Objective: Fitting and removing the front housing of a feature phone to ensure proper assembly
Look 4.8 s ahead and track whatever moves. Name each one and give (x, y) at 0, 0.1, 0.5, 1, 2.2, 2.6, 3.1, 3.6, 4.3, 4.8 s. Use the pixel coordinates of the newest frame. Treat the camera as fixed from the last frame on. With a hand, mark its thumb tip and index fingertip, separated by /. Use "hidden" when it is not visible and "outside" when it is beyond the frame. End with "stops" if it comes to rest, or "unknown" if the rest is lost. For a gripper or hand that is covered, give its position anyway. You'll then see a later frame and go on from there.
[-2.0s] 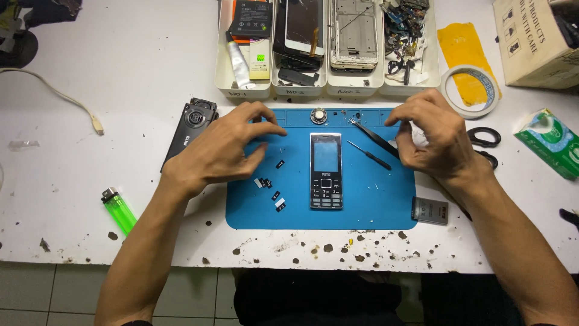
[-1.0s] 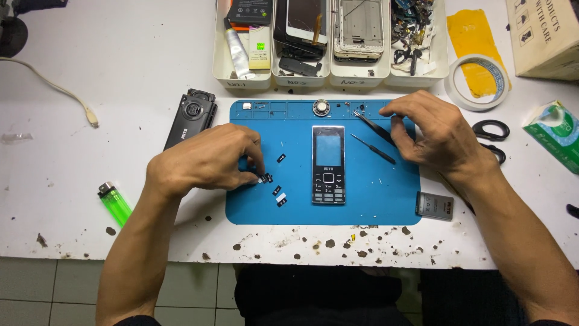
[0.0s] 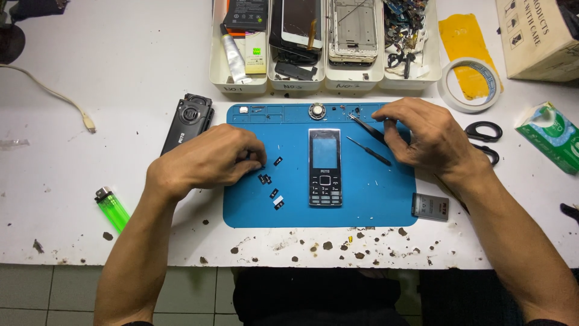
left hand: (258, 163)/(262, 165) (257, 163)/(263, 163) (260, 163)/(264, 162) (259, 166)/(263, 164) (271, 140)/(269, 137) (271, 144)/(270, 139) (273, 140)/(273, 137) (270, 147)/(270, 139) (268, 152)/(271, 147) (271, 141)/(254, 153)
right hand: (386, 120)/(374, 117) (386, 120)/(374, 118) (385, 120)/(373, 118) (385, 120)/(372, 117) (383, 120)/(371, 118) (383, 121)/(370, 119) (381, 122)/(369, 120) (382, 121)/(369, 119) (385, 119)/(373, 116) (370, 130)/(368, 131)

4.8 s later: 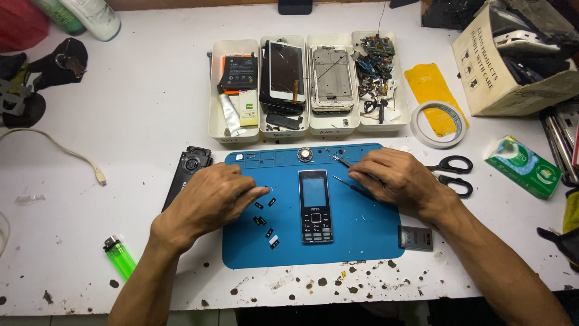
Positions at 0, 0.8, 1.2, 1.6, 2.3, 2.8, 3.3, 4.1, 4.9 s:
small black keypad key: (257, 221) (257, 221) (257, 221) (257, 221) (257, 221) hidden hidden (306, 210) (314, 210)
left hand: (262, 187)/(248, 198) (247, 172)/(239, 194) (243, 171)/(237, 198) (248, 178)/(248, 183) (260, 201)/(259, 204) (259, 226)/(264, 219) (257, 226)/(256, 226) (300, 208)/(307, 201) (303, 211)/(313, 191)
right hand: (351, 172)/(349, 172) (369, 172)/(377, 187) (362, 179)/(379, 190) (352, 185)/(362, 188) (348, 187)/(353, 189) (349, 188)/(356, 186) (346, 193)/(353, 190) (315, 228)/(311, 219) (320, 214)/(315, 210)

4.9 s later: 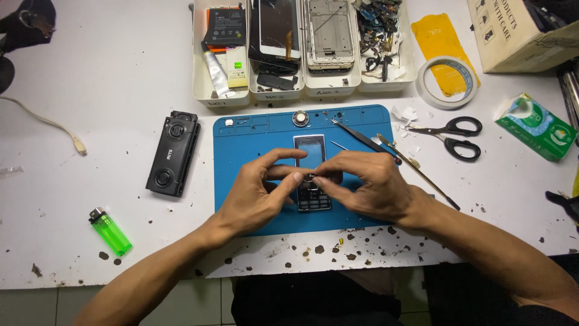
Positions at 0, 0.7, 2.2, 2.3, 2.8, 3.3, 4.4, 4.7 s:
small black keypad key: (310, 176) (329, 192) (324, 192) (324, 192) (321, 192) (320, 193) hidden hidden
left hand: (299, 176)/(309, 155) (299, 211)/(304, 200) (302, 207)/(305, 196) (303, 207)/(304, 196) (303, 207)/(304, 196) (303, 207)/(307, 194) (302, 206)/(316, 196) (303, 206)/(318, 195)
right hand: (317, 179)/(311, 175) (332, 190)/(329, 190) (330, 190)/(324, 189) (328, 189)/(324, 188) (326, 192)/(322, 190) (325, 193)/(320, 192) (333, 189)/(329, 190) (331, 196)/(329, 199)

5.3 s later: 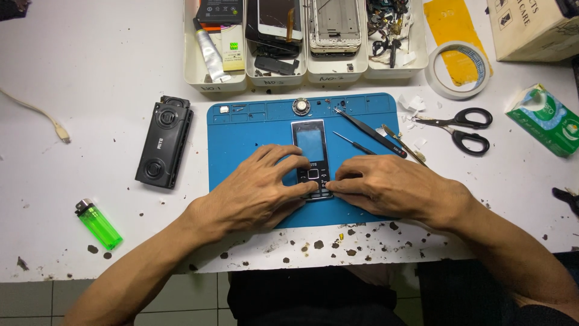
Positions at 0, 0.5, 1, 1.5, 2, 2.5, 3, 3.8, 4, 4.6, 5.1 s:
left hand: (304, 199)/(315, 188) (304, 199)/(313, 189) (302, 199)/(316, 190) (296, 195)/(313, 190) (300, 196)/(310, 188) (302, 198)/(310, 185) (303, 199)/(308, 186) (303, 199)/(305, 185) (302, 200)/(302, 190) stops
right hand: (338, 193)/(332, 195) (339, 191)/(334, 194) (329, 185)/(328, 183) (325, 187)/(329, 187) (324, 187)/(327, 187) (328, 184)/(330, 186) (336, 190)/(333, 190) (332, 193)/(329, 192) (332, 195)/(330, 195) (327, 201)/(321, 194) (331, 193)/(325, 187)

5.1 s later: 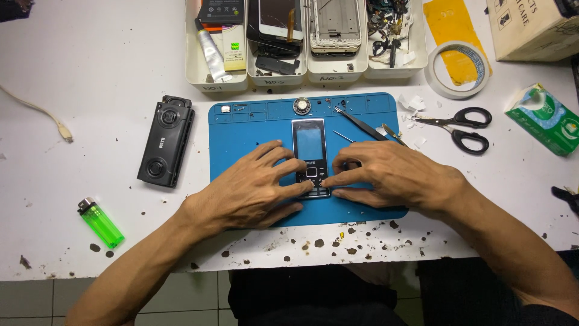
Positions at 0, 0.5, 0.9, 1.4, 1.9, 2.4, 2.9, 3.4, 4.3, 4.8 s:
black feature phone front housing: (310, 159) (310, 159) (311, 161) (311, 153) (305, 147) (310, 146) (307, 141) stops
left hand: (301, 203)/(305, 189) (290, 157)/(293, 152) (286, 148)/(290, 138) (299, 184)/(305, 146) (298, 180)/(301, 148) (305, 177)/(305, 146) (305, 170)/(306, 147) (306, 171)/(311, 146) (293, 170)/(306, 142) (296, 172)/(304, 150)
right hand: (332, 192)/(325, 186) (322, 206)/(316, 121) (322, 206)/(317, 110) (321, 205)/(338, 94) (315, 182)/(312, 173) (311, 182)/(316, 173) (314, 169)/(315, 166) (317, 167)/(321, 167) (326, 169)/(312, 160) (322, 175)/(311, 163)

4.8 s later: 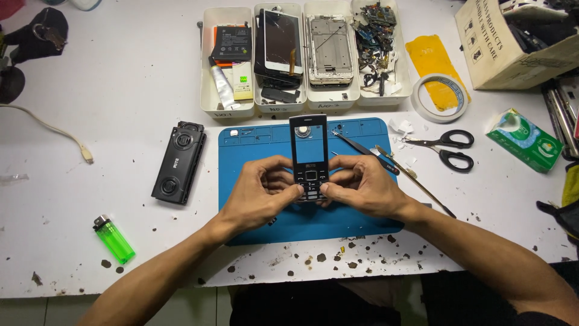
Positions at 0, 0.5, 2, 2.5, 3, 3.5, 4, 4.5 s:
left hand: (298, 189)/(305, 169) (308, 190)/(307, 169) (306, 190)/(311, 172) (298, 175)/(312, 162) (304, 183)/(307, 166) (303, 189)/(308, 172) (302, 185)/(309, 168) (306, 189)/(311, 172)

